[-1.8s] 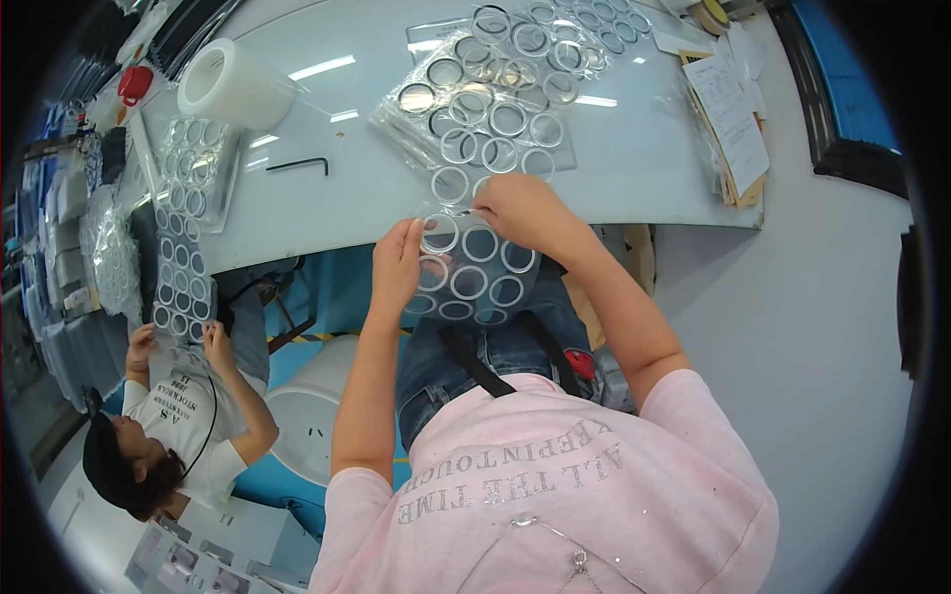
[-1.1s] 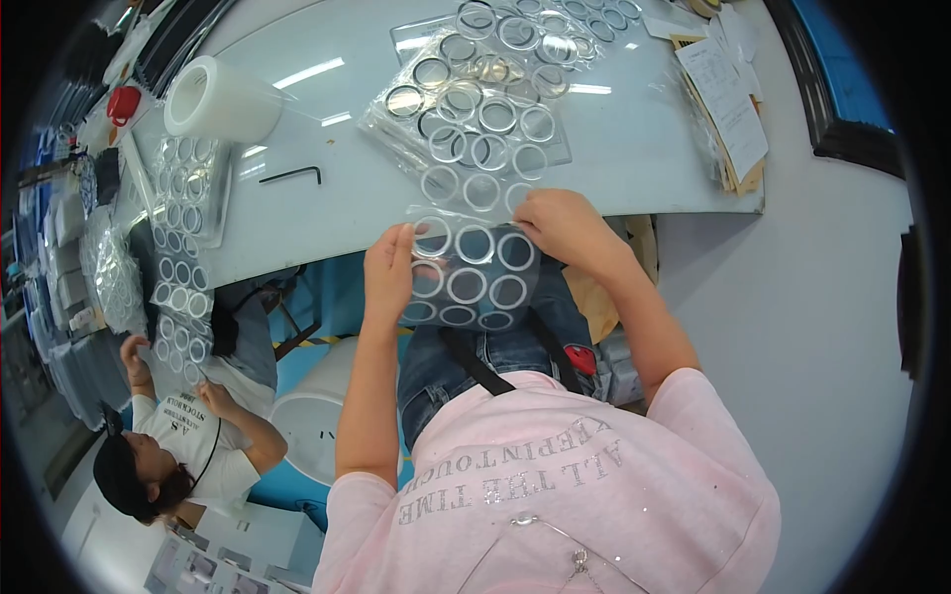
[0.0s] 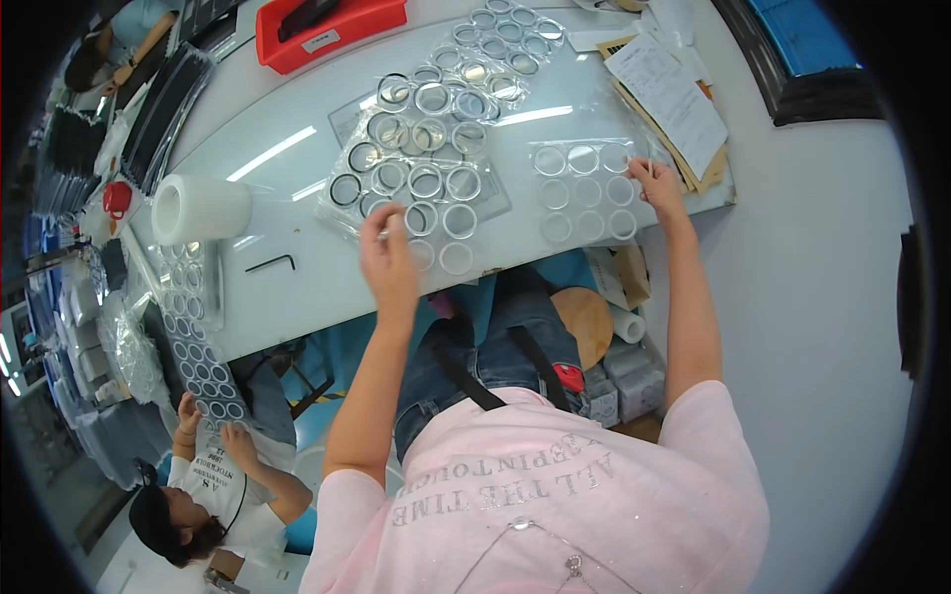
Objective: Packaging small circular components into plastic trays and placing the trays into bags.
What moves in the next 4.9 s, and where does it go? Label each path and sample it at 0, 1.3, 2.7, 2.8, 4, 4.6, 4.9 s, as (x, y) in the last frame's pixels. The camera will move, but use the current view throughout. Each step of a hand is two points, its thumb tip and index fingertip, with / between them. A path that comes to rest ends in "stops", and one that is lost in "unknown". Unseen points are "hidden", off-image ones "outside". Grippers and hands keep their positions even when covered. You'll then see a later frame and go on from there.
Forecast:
small metal craft knife: (651, 169) (502, 231) (444, 267) (451, 267) (653, 182) (565, 197) (516, 208)
clear sheet of nine rings: (421, 220) (422, 283) (420, 309) (421, 310) (590, 199) (584, 185) (584, 185)
short clear strip of rings: (428, 148) (439, 187) (437, 199) (438, 200) (429, 201) stops
left hand: (399, 221)/(400, 206) (369, 261)/(389, 265) (365, 274)/(385, 276) (365, 274)/(385, 276) (541, 190)/(549, 191) (464, 231)/(462, 220) (353, 224)/(351, 214)
right hand: (631, 166)/(630, 166) (494, 252)/(496, 249) (459, 272)/(456, 266) (465, 273)/(463, 268) (641, 177)/(634, 177) (565, 198)/(566, 189) (492, 212)/(489, 216)

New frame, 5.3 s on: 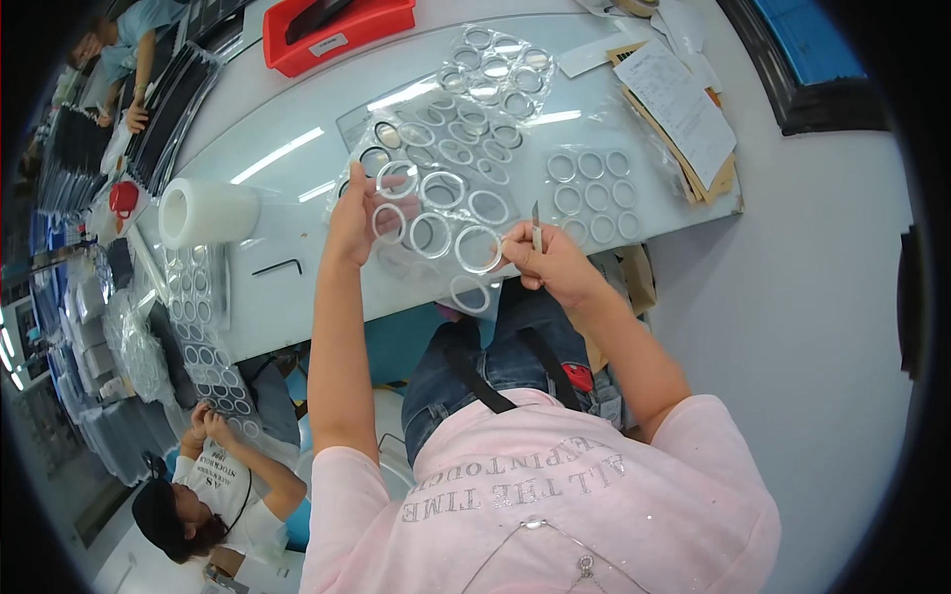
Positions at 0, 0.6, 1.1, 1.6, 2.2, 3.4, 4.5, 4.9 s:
small metal craft knife: (536, 230) (479, 189) (387, 168) (426, 184) (472, 206) (653, 203) (710, 164) (738, 127)
clear sheet of nine rings: (594, 196) (594, 196) (594, 196) (594, 196) (594, 196) (594, 196) (649, 150) (698, 120)
short clear strip of rings: (434, 226) (413, 222) (408, 234) (407, 235) (413, 248) (579, 199) (649, 160) (699, 126)
left hand: (364, 170)/(397, 184) (359, 184)/(380, 195) (360, 189)/(377, 202) (362, 189)/(377, 203) (359, 189)/(381, 199) (544, 199)/(518, 185) (602, 169)/(576, 153) (679, 144)/(663, 124)
right hand: (507, 246)/(506, 252) (488, 191)/(490, 196) (400, 175)/(393, 168) (406, 179)/(404, 179) (485, 206)/(484, 207) (649, 204)/(649, 202) (697, 168)/(687, 155) (726, 127)/(725, 118)

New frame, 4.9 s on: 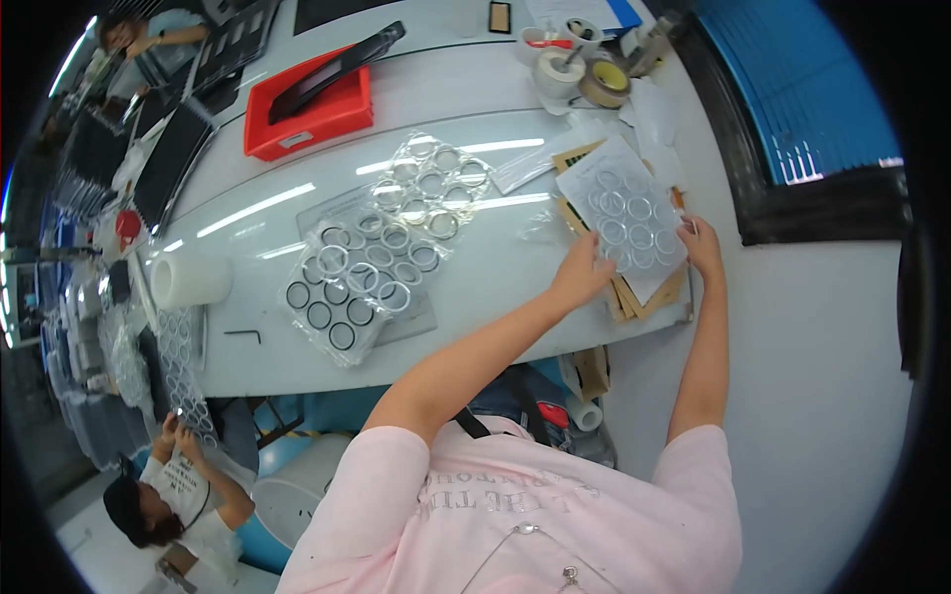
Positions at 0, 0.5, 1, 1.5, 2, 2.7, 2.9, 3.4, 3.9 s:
small metal craft knife: (689, 224) (454, 290) (534, 228) (620, 149) (620, 87) (445, 358) (441, 369) (475, 344) (480, 316)
clear sheet of nine rings: (636, 226) (620, 211) stops
short clear strip of rings: (636, 232) (621, 214) stops
long folded plastic strip of rings: (357, 278) (357, 278) (326, 291) (304, 275) (250, 258) (264, 346) (297, 345) (338, 308) (332, 282)
left hand: (602, 259)/(591, 235) (291, 303)/(264, 305) (332, 317)/(308, 329) (338, 310)/(321, 311) (313, 293)/(314, 283) (283, 323)/(325, 309) (289, 335)/(347, 324) (308, 283)/(335, 277) (306, 292)/(319, 286)
right hand: (674, 226)/(677, 214) (440, 297)/(436, 309) (539, 215)/(522, 216) (636, 139)/(626, 155) (635, 74)/(620, 102) (446, 389)/(455, 380) (433, 401)/(460, 394) (472, 375)/(491, 363) (471, 325)/(481, 327)

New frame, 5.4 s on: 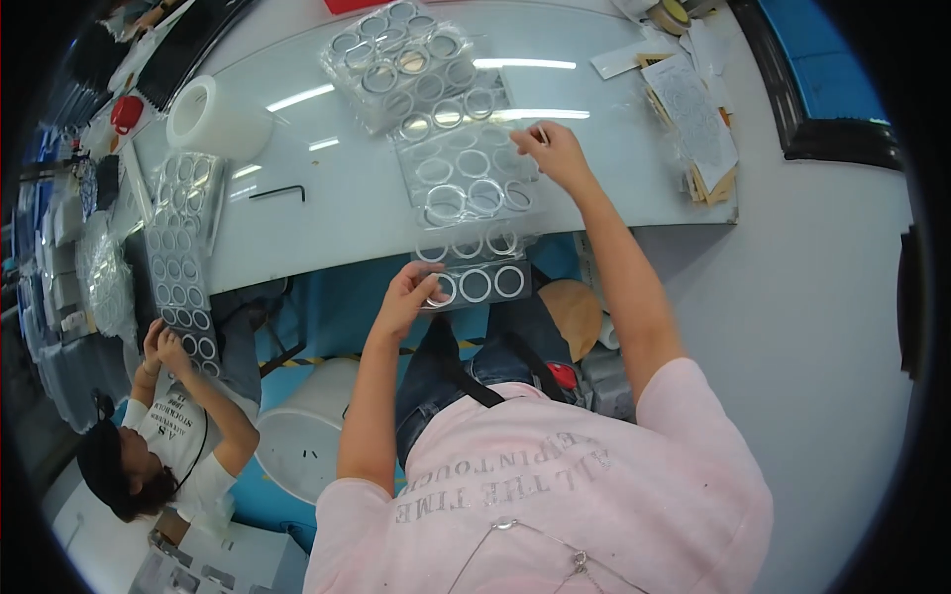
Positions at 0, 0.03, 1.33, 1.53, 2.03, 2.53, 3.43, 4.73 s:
small metal craft knife: (541, 135) (535, 134) (460, 221) (460, 222) (464, 231) (473, 248) (424, 252) (553, 243)
left hand: (438, 280)/(443, 270) (437, 282)/(441, 273) (439, 273)/(418, 257) (439, 274)/(415, 256) (439, 274)/(408, 247) (434, 277)/(410, 235) stops
right hand: (512, 144)/(525, 149) (507, 142)/(524, 149) (452, 239)/(460, 223) (454, 232)/(462, 221) (456, 239)/(457, 234) (481, 256)/(472, 244) (437, 270)/(431, 261) (554, 257)/(555, 254)

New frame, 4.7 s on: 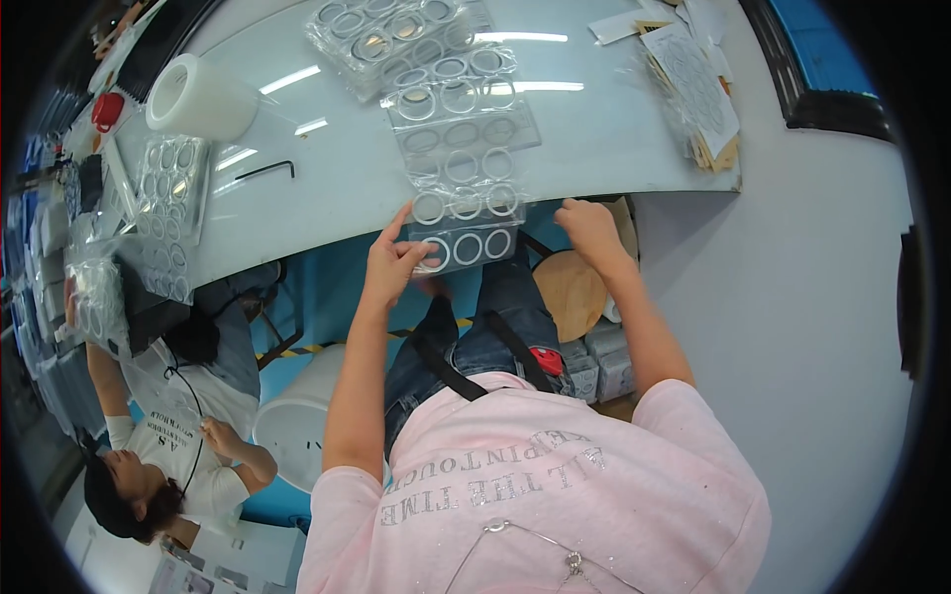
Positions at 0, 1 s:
small metal craft knife: (560, 209) (748, 158)
long folded plastic strip of rings: (450, 111) (443, 68)
clear sheet of nine rings: (467, 247) (704, 158)
left hand: (429, 249)/(411, 208) (520, 184)/(522, 181)
right hand: (562, 224)/(562, 221) (741, 155)/(731, 146)

